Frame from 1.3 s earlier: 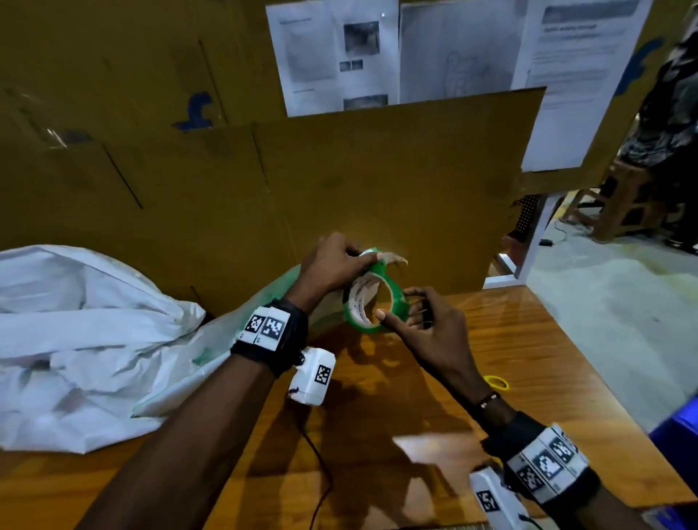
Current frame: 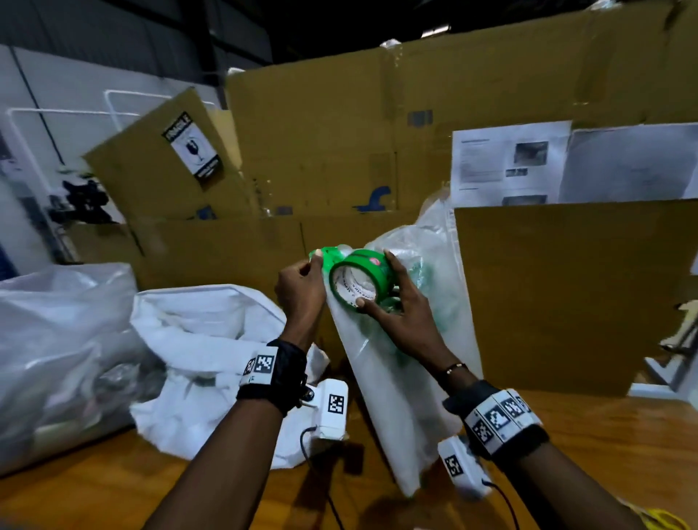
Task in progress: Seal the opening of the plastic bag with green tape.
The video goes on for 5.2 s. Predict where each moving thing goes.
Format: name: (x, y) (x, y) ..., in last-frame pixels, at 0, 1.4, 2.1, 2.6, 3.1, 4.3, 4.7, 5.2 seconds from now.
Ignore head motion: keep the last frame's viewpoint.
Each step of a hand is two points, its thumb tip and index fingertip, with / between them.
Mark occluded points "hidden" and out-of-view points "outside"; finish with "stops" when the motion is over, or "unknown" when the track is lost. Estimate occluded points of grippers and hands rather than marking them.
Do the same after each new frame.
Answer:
green tape roll: (361, 278) (348, 516) outside outside outside outside outside outside
translucent plastic bag with green contents: (412, 333) (418, 446) (430, 458) stops
left hand: (315, 250)/(322, 271) outside/(319, 518) outside outside outside outside outside outside/(359, 523)
right hand: (360, 301)/(386, 251) outside/(353, 480) outside/(360, 500) outside/(367, 488) outside/(367, 494) outside/(376, 502) outside/(393, 490) outside/(397, 497)

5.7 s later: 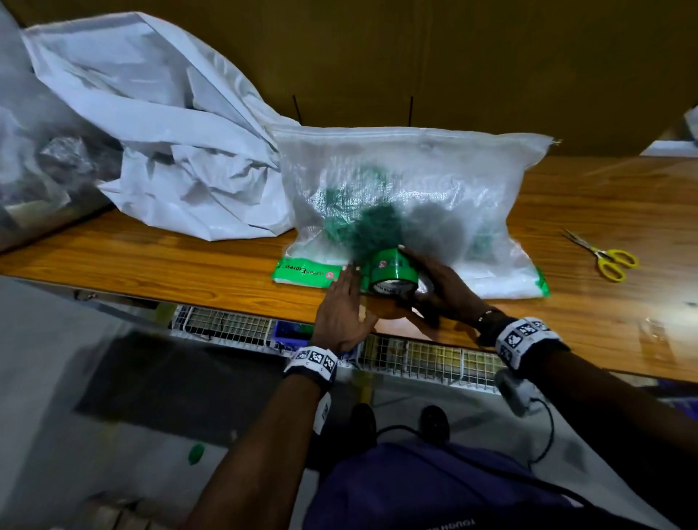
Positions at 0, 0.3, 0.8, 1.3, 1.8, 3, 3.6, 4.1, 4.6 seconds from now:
green tape roll: (393, 273) (398, 275) (396, 272) (420, 276) (431, 277) (440, 273) (463, 276) (472, 278) (484, 280)
left hand: (373, 308)/(352, 268) (374, 312)/(354, 269) (366, 305)/(350, 263) (383, 310)/(365, 267) (387, 315)/(376, 269) (407, 306)/(397, 264) (422, 307)/(410, 269) (424, 307)/(407, 266) (446, 312)/(431, 270)
right hand: (401, 293)/(401, 247) (408, 289)/(398, 246) (401, 292)/(409, 245) (430, 292)/(421, 244) (441, 296)/(430, 245) (446, 298)/(453, 245) (471, 303)/(473, 246) (481, 298)/(480, 247) (498, 302)/(495, 253)

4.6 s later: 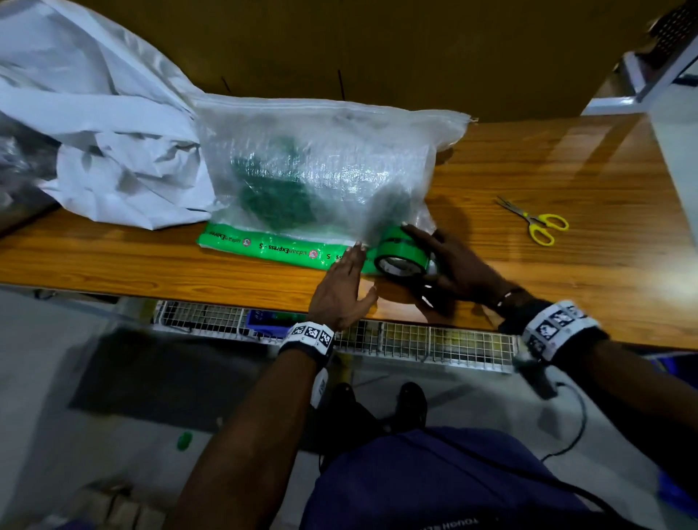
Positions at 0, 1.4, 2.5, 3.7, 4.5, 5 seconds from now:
green tape roll: (402, 252) (457, 250) (514, 251) (492, 252) stops
left hand: (375, 287)/(361, 247) (421, 293)/(407, 249) (430, 287)/(418, 246) (429, 286)/(425, 259) (413, 283)/(417, 264) (410, 285)/(417, 268)
right hand: (415, 274)/(412, 224) (462, 272)/(463, 227) (534, 273)/(514, 219) (508, 264)/(504, 236) (532, 227)/(545, 216) (540, 228)/(562, 204)

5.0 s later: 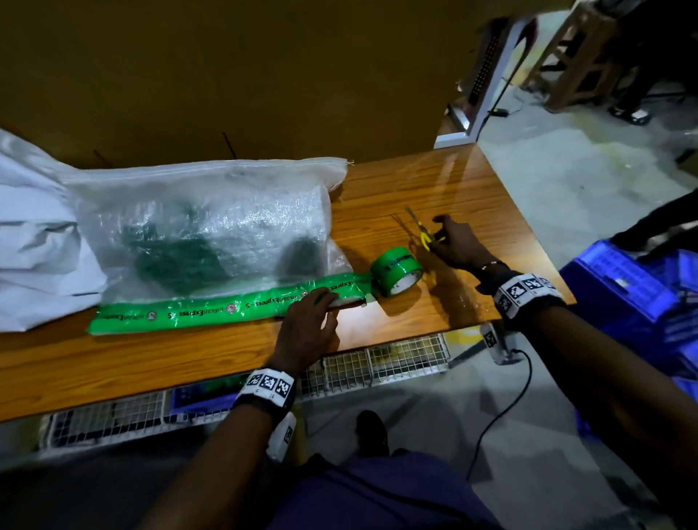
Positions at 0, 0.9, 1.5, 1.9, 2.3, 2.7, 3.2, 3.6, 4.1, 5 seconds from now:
green tape roll: (396, 271) (396, 271) (396, 271) (396, 271) (396, 271) (396, 271) (396, 271) (396, 271) (382, 271) (375, 269)
yellow-handled scissors: (424, 233) (383, 333) (375, 309) (375, 304) (375, 303) (372, 304) (372, 302) (375, 307) stops
left hand: (335, 316)/(337, 299) (331, 318)/(335, 298) (331, 317)/(335, 298) (330, 316)/(334, 298) (330, 316)/(333, 298) (329, 316)/(333, 297) (326, 319)/(330, 301) (325, 322)/(328, 305) (343, 323)/(342, 303) (336, 253)/(329, 240)
right hand: (427, 241)/(438, 220) (373, 331)/(390, 347) (366, 309)/(378, 327) (378, 308)/(376, 325) (370, 303)/(377, 321) (369, 307)/(383, 320) (365, 308)/(383, 319) (384, 319)/(386, 316) (371, 297)/(375, 279) (350, 259)/(352, 243)

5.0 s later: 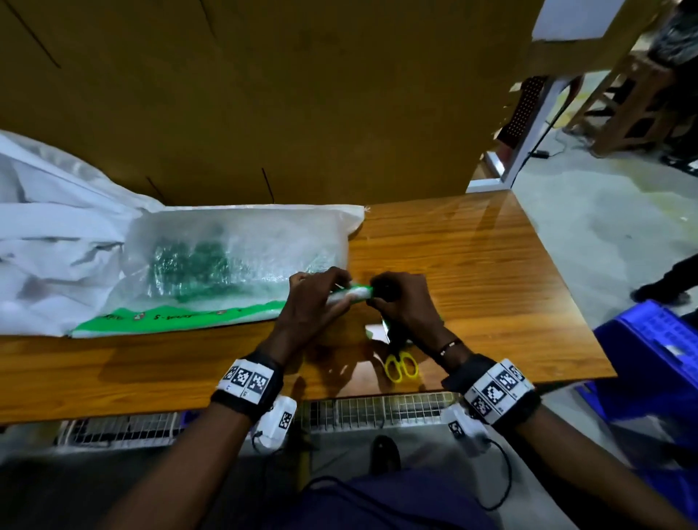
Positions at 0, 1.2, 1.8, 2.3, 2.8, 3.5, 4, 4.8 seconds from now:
left hand: (354, 298)/(348, 283) (315, 374)/(319, 353) (315, 368)/(317, 331) (262, 373)/(277, 340) (221, 379)/(239, 345) (173, 353)/(186, 346) (174, 351)/(186, 344) (127, 367)/(145, 342)
right hand: (369, 303)/(372, 287) (325, 380)/(338, 357) (334, 362)/(333, 335) (330, 357)/(321, 333) (292, 360)/(286, 340) (202, 361)/(194, 349) (228, 366)/(225, 344) (156, 368)/(159, 344)

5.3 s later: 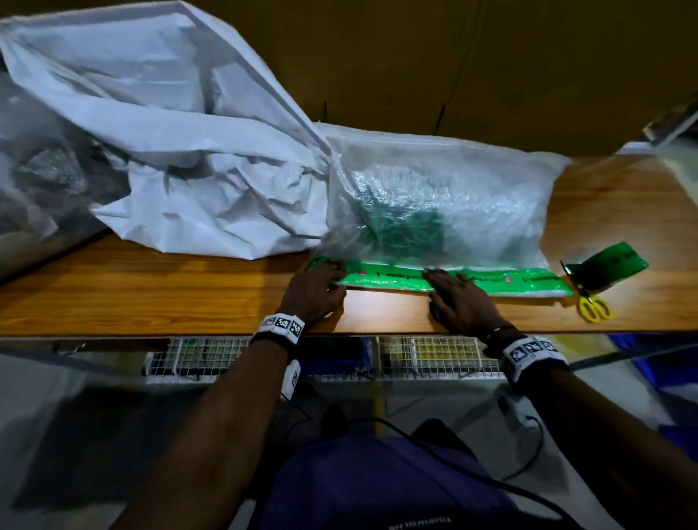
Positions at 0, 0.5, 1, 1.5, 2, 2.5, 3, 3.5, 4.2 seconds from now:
translucent plastic bag with green contents: (438, 212) (438, 212) (438, 212) (438, 212) (438, 212) (438, 212) (442, 209) (494, 176) (475, 169)
left hand: (343, 289)/(348, 275) (419, 294)/(410, 281) (485, 306)/(475, 274) (453, 308)/(460, 276) (442, 313)/(446, 277) (376, 298)/(387, 272) (424, 288)/(424, 269) (504, 135)/(503, 121) (461, 133)/(441, 102)
right hand: (434, 297)/(426, 273) (511, 305)/(499, 279) (524, 305)/(507, 278) (536, 300)/(523, 277) (468, 306)/(462, 279) (470, 302)/(463, 278) (485, 288)/(477, 269) (588, 136)/(587, 120) (546, 100)/(541, 68)

